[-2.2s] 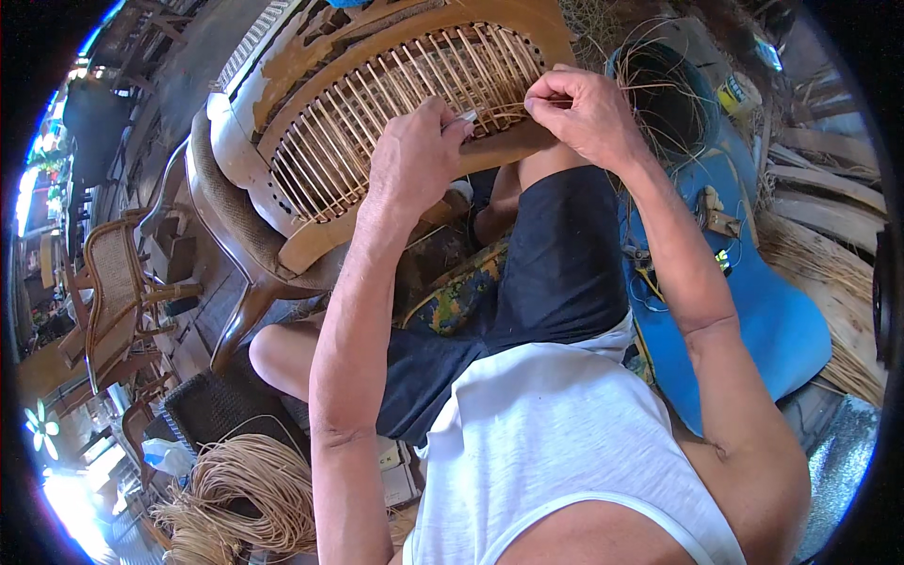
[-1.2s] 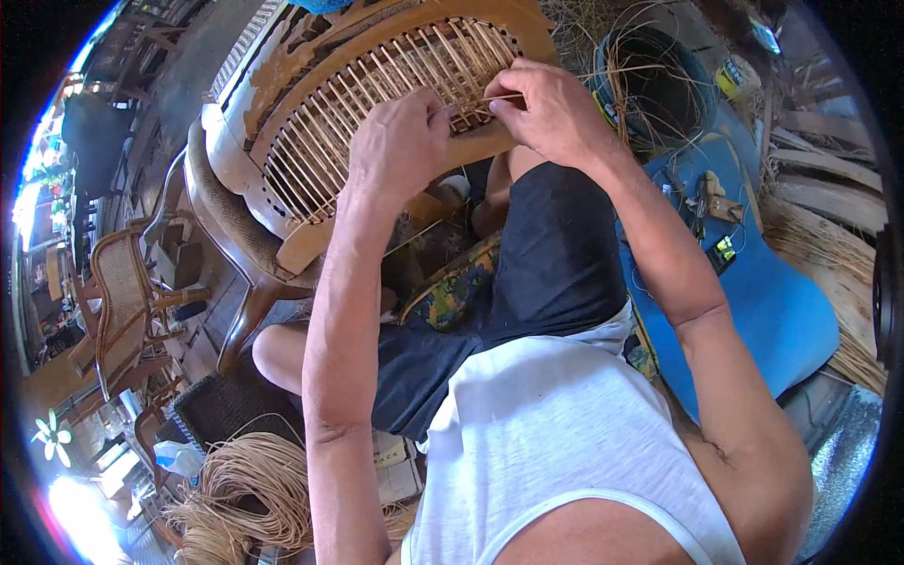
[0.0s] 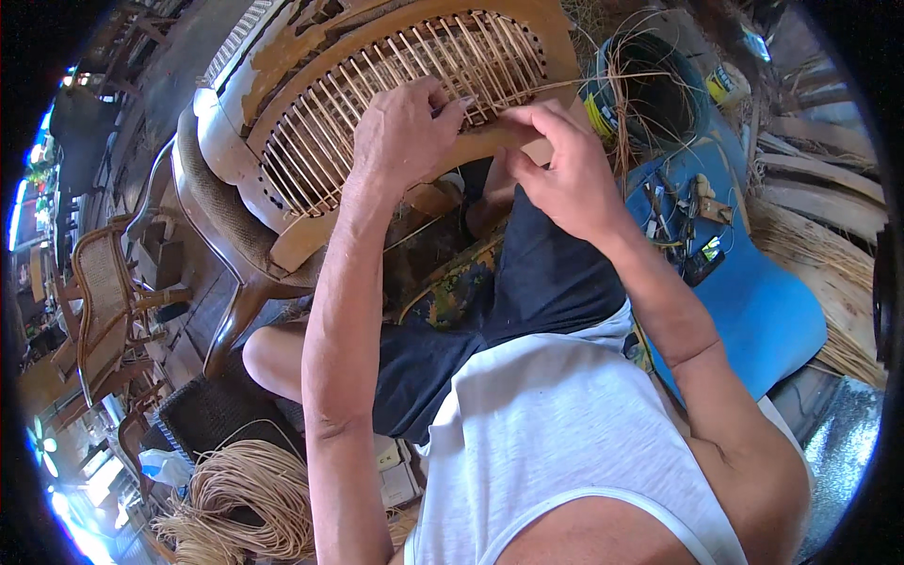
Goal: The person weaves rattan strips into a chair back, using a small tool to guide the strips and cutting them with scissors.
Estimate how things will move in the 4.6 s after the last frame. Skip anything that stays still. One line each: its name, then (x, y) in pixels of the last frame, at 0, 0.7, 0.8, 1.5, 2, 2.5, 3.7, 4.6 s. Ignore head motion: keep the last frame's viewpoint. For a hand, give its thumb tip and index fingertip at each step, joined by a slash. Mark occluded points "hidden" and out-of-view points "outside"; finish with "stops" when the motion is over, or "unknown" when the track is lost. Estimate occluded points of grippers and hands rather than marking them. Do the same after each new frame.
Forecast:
flat pointed metal weaving tool: (465, 103) (469, 107) (476, 106) (257, 284) (494, 250) (573, 119) (547, 147) (568, 114)
long thin rattan strip: (508, 97) (488, 101) (491, 104) (447, 120) (451, 115) (463, 113) (455, 118) (452, 119)
left hand: (458, 105)/(438, 113) (467, 113)/(459, 94) (475, 111)/(463, 101) (277, 267)/(270, 265) (423, 188)/(477, 157) (419, 130)/(391, 108) (401, 158)/(390, 152) (396, 155)/(387, 150)
right hand: (494, 175)/(490, 133) (499, 107)/(501, 98) (503, 111)/(503, 99) (505, 113)/(494, 96) (504, 246)/(480, 196) (538, 111)/(531, 103) (510, 132)/(508, 122) (529, 104)/(521, 104)

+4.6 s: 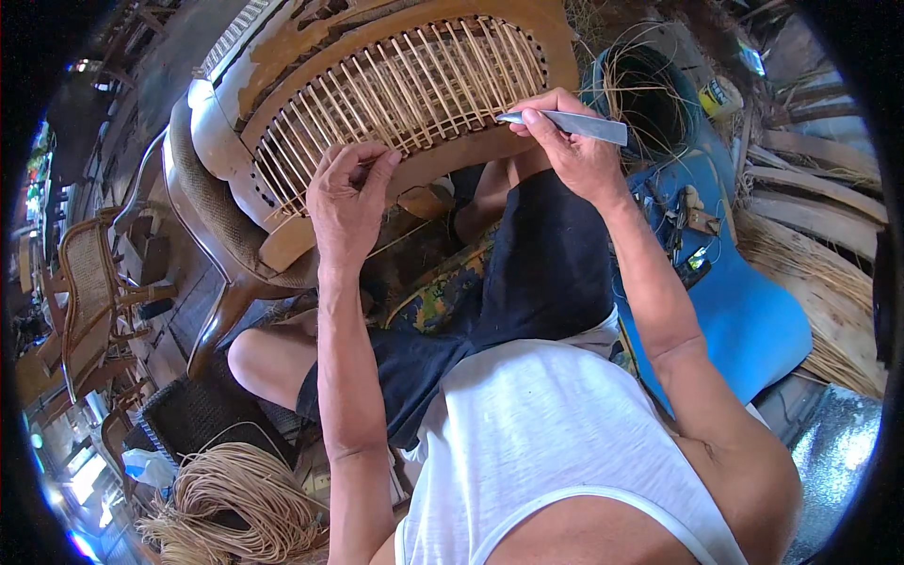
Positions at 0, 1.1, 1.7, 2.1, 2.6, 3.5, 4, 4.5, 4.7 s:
flat pointed metal weaving tool: (568, 124) (578, 131) (552, 113) (541, 91) (525, 109) (477, 305) (448, 197) (413, 80) (425, 63)
long thin rattan strip: (452, 123) (456, 128) (446, 138) (441, 133) (437, 134) (444, 134) (448, 137) (489, 71) (495, 83)
left hand: (393, 157)/(384, 151) (382, 175)/(370, 180) (390, 175)/(377, 185) (387, 171)/(374, 179) (387, 170)/(374, 178) (470, 318)/(451, 271) (429, 241)/(425, 230) (438, 90)/(419, 101) (443, 85)/(428, 101)
right hand: (530, 112)/(521, 112) (537, 117)/(534, 113) (507, 126)/(505, 117) (498, 104)/(493, 95) (486, 122)/(484, 111) (486, 260)/(474, 252) (450, 136)/(451, 132) (536, 75)/(531, 74) (539, 85)/(538, 91)

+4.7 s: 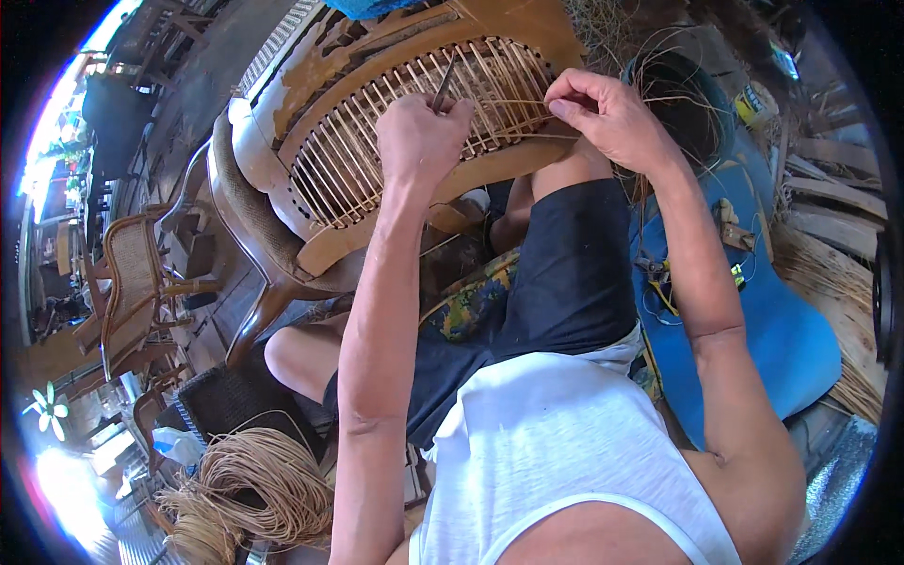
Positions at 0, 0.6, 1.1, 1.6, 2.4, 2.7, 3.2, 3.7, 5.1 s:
flat pointed metal weaving tool: (444, 85) (440, 85) (438, 117) (433, 112) (430, 114) (424, 109) (439, 115) hidden (466, 130)
long thin rattan strip: (511, 102) (511, 113) (501, 106) (507, 101) (519, 102) (523, 102) (520, 100) (519, 100) (480, 136)
left hand: (462, 105)/(450, 121) (455, 111)/(439, 123) (457, 114)/(406, 136) (455, 115)/(394, 119) (457, 123)/(398, 142) (452, 108)/(388, 124) (432, 114)/(429, 108) (443, 110)/(428, 109) (467, 136)/(447, 143)
right hand: (552, 102)/(553, 107) (543, 113)/(545, 108) (528, 108)/(527, 105) (538, 101)/(538, 99) (548, 102)/(547, 100) (549, 103)/(548, 100) (547, 102)/(546, 97) (550, 99)/(547, 96) (499, 125)/(504, 119)

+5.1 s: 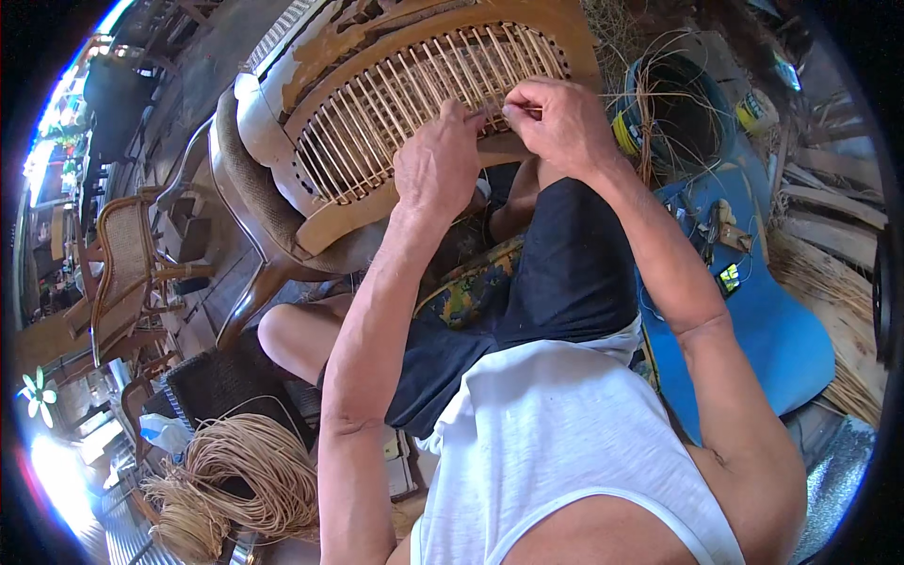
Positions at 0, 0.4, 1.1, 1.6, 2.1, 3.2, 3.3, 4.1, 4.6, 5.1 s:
flat pointed metal weaving tool: (475, 113) (412, 160) (321, 246) (321, 241) (672, 326) hidden hidden (364, 281) (372, 285) (380, 290)
long thin rattan strip: (494, 112) (458, 131) (439, 147) (421, 155) (386, 180) (326, 226) (318, 232) (345, 199) (486, 131) (289, 238)
left hand: (476, 118)/(455, 125) (440, 140)/(417, 157) (319, 249)/(307, 268) (319, 241)/(307, 256) (589, 450)/(637, 297) (372, 227)/(384, 219) (380, 213)/(392, 204) (300, 219)/(308, 212) (297, 211)/(303, 213) (327, 208)/(343, 202)
right hand: (508, 109)/(513, 104) (505, 113)/(509, 106) (510, 121)/(490, 101) (505, 133)/(495, 121) (628, 223)/(633, 226) (409, 176)/(398, 162) (410, 179)/(407, 170) (380, 207)/(384, 199) (382, 204)/(382, 197) (405, 184)/(413, 183)

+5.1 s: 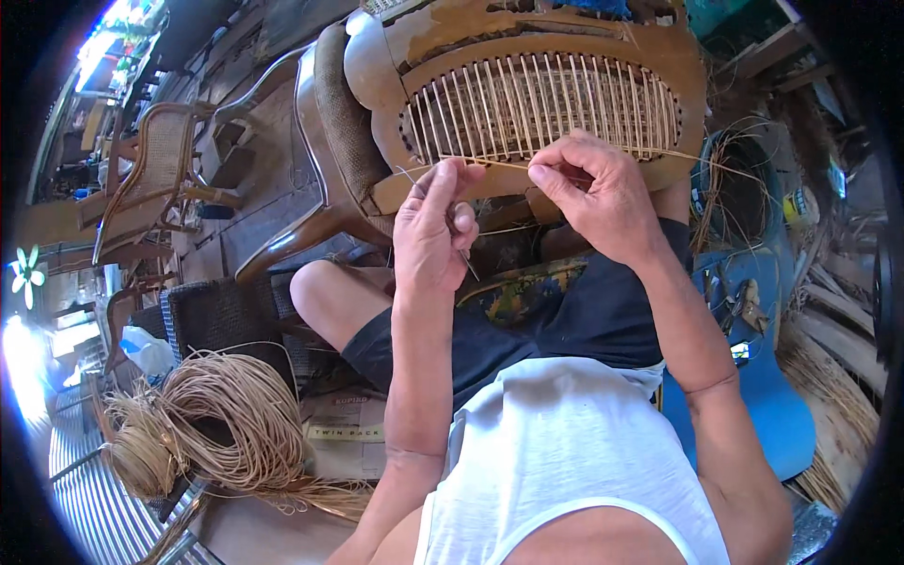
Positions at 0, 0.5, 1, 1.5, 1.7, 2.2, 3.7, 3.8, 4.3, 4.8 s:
flat pointed metal weaving tool: (465, 263) (426, 237) (395, 217) (480, 222) (591, 198) (548, 209) (521, 220) (525, 221) (460, 247) (538, 211)
long thin rattan strip: (506, 164) (560, 155) (590, 136) (664, 163) (702, 169) (634, 156) (562, 174) (567, 173) (567, 148) (557, 145)
scissors with green and yellow handles: hidden hidden hidden hidden hidden (729, 376) (604, 239) (607, 238) (713, 331) (711, 307)
left hand: (441, 164)/(457, 165) (401, 140)/(425, 134) (374, 152)/(391, 144) (474, 152)/(481, 145) (563, 183)/(560, 180) (593, 193)/(589, 195) (562, 208)/(558, 209) (566, 210)/(562, 211) (438, 162)/(426, 160) (404, 157)/(404, 163)
right hand: (537, 171)/(540, 173) (627, 159)/(638, 133) (694, 330)/(703, 327) (670, 332)/(679, 314) (674, 352)/(686, 325) (721, 388)/(735, 363) (587, 270)/(571, 220) (593, 273)/(576, 224) (696, 333)/(720, 319) (678, 329)/(704, 311)

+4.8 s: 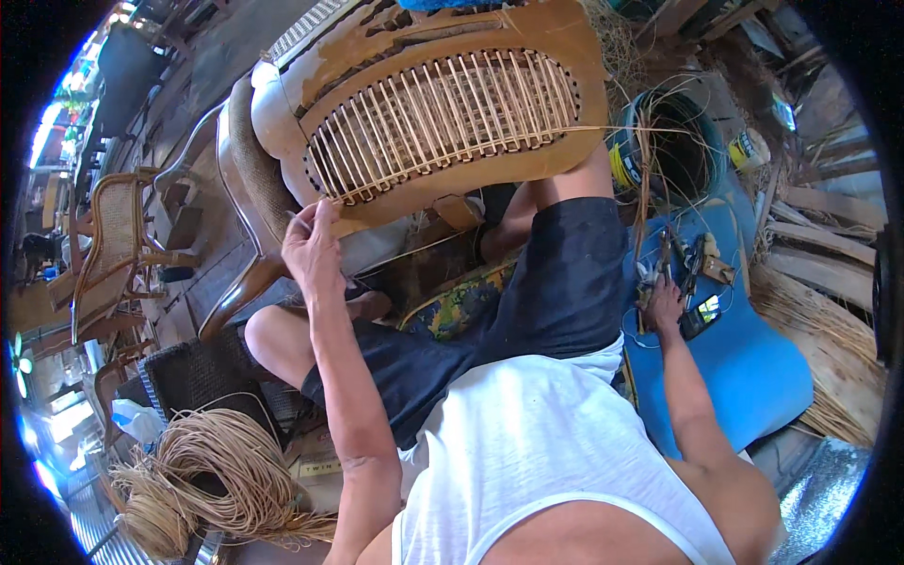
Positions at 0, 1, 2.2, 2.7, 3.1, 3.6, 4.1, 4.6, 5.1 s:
flat pointed metal weaving tool: (438, 225) (580, 125) (622, 121) (586, 140) (611, 109) (618, 129) (489, 202) (387, 271) (332, 266)
long thin rattan strip: (445, 155) (494, 138) (525, 140) (498, 148) (505, 148) (502, 147) (465, 166) (442, 205) (434, 194)
left hand: (315, 201)/(318, 205) (472, 155)/(460, 136) (492, 158)/(471, 180) (456, 172)/(441, 189) (455, 174)/(440, 192) (455, 173)/(436, 193) (368, 241)/(362, 241) (369, 280)/(387, 278) (337, 277)/(341, 266)
right hand: (639, 298)/(662, 274) (558, 124)/(555, 117) (597, 115)/(587, 104) (550, 141)/(542, 124) (573, 120)/(566, 110) (588, 132)/(577, 115) (576, 164)/(568, 155) (399, 293)/(405, 298) (455, 191)/(446, 162)

